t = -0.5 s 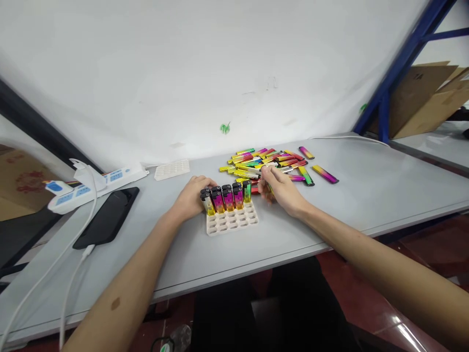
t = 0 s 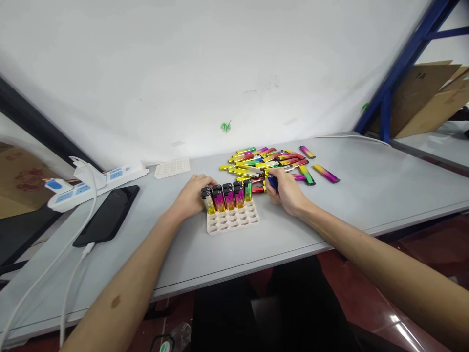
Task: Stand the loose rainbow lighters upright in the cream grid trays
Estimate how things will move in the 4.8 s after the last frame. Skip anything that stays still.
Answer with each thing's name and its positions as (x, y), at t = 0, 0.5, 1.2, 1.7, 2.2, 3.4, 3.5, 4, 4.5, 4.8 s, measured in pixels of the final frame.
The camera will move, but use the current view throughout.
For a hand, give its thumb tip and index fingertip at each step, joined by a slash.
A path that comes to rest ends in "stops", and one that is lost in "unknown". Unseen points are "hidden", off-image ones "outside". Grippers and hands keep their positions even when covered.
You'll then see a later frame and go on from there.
blue and gold lighter: (272, 183) (272, 183) (258, 189) (252, 194) stops
magenta and gold lighter: (326, 174) (326, 174) (326, 174) (326, 174) hidden (273, 175) (272, 176) (271, 178) (272, 177) (267, 179)
right hand: (269, 167)/(277, 191) (268, 171)/(276, 192) (254, 184)/(260, 188) (250, 195)/(258, 189) (300, 169)/(306, 174) (267, 162)/(272, 179) (267, 162)/(276, 185) (266, 164)/(277, 187) (268, 162)/(269, 186) (261, 166)/(271, 178)

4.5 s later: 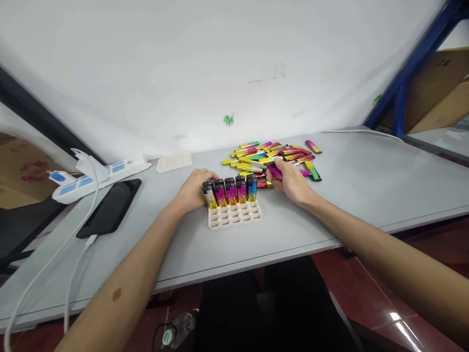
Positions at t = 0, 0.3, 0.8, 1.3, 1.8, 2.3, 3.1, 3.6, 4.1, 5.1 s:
magenta and gold lighter: (276, 172) (271, 173) (210, 203) stops
magenta and gold lighter: (303, 174) (303, 174) (303, 174) (303, 174) (303, 173) (272, 150) (275, 175) (276, 171) (263, 184) (221, 201)
right hand: (272, 155)/(273, 181) (265, 160)/(275, 172) (209, 207)/(207, 200) (221, 184)/(221, 178) (307, 176)/(308, 171) (271, 144)/(276, 156) (271, 162)/(281, 183) (274, 156)/(275, 180) (262, 171)/(271, 175) (220, 204)/(223, 195)

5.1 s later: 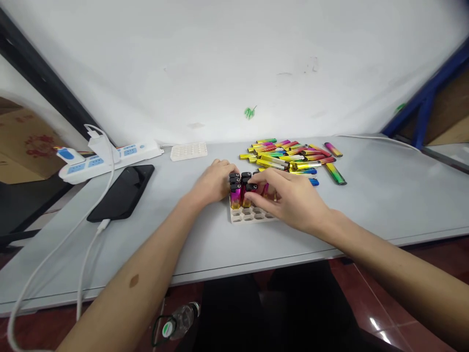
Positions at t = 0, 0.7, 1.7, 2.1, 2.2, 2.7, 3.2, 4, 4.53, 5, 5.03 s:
blue and gold lighter: (311, 182) (301, 181) (295, 172) (304, 174) (306, 173) (308, 171) (305, 170) (303, 184) (260, 194) stops
right hand: (249, 197)/(252, 188) (308, 176)/(309, 177) (294, 161)/(289, 180) (300, 159)/(308, 184) (301, 159)/(314, 183) (304, 156)/(317, 182) (302, 157)/(302, 178) (300, 171)/(306, 171) (254, 194)/(263, 186) (259, 196)/(264, 185) (260, 196)/(264, 185)

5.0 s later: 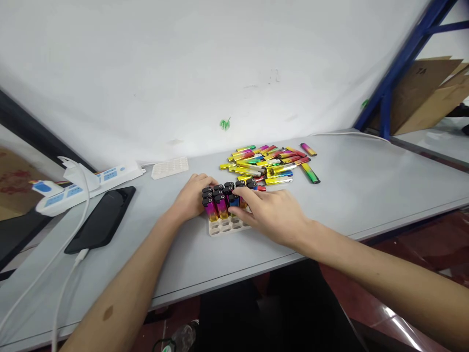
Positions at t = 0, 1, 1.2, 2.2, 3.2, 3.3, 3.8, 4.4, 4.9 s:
red and gold lighter: (300, 161) (303, 157) (310, 145) (285, 175) (274, 186) (267, 191) (245, 201) stops
right hand: (234, 208)/(239, 196) (294, 159)/(309, 153) (306, 143)/(311, 139) (277, 165)/(291, 184) (268, 182)/(277, 186) (267, 184)/(276, 190) (245, 204)/(245, 193) (247, 204)/(247, 197) (251, 201)/(246, 196)

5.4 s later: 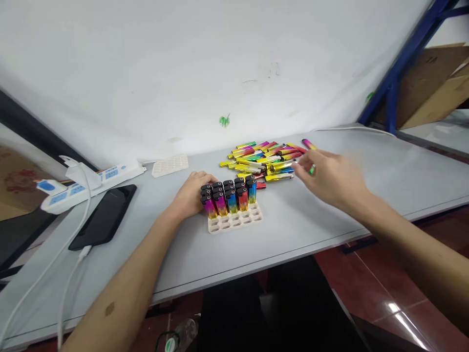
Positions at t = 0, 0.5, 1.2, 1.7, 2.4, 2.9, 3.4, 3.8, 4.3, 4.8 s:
green and gold lighter: (311, 169) (312, 163) (285, 168) (287, 172) (286, 175) (286, 174) (288, 166) (282, 182) (254, 197) (254, 198)
right hand: (294, 167)/(301, 169) (322, 166)/(329, 163) (274, 170)/(278, 166) (274, 171)/(285, 180) (273, 173)/(276, 172) (275, 174)/(278, 171) (281, 168)/(278, 167) (274, 178)/(277, 177) (254, 196)/(259, 184) (255, 194)/(257, 192)

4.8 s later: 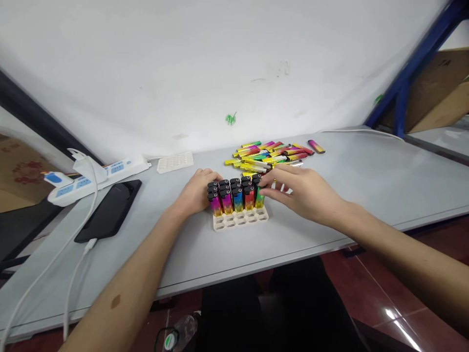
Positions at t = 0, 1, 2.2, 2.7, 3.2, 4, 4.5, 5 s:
red and gold lighter: hidden (287, 166) (288, 175) (280, 176) (232, 203) (217, 211) stops
right hand: (262, 192)/(264, 190) (286, 152)/(279, 170) (283, 161)/(290, 182) (277, 166)/(282, 179) (228, 207)/(226, 194) (268, 182)/(271, 182) (303, 188)/(305, 185) unknown

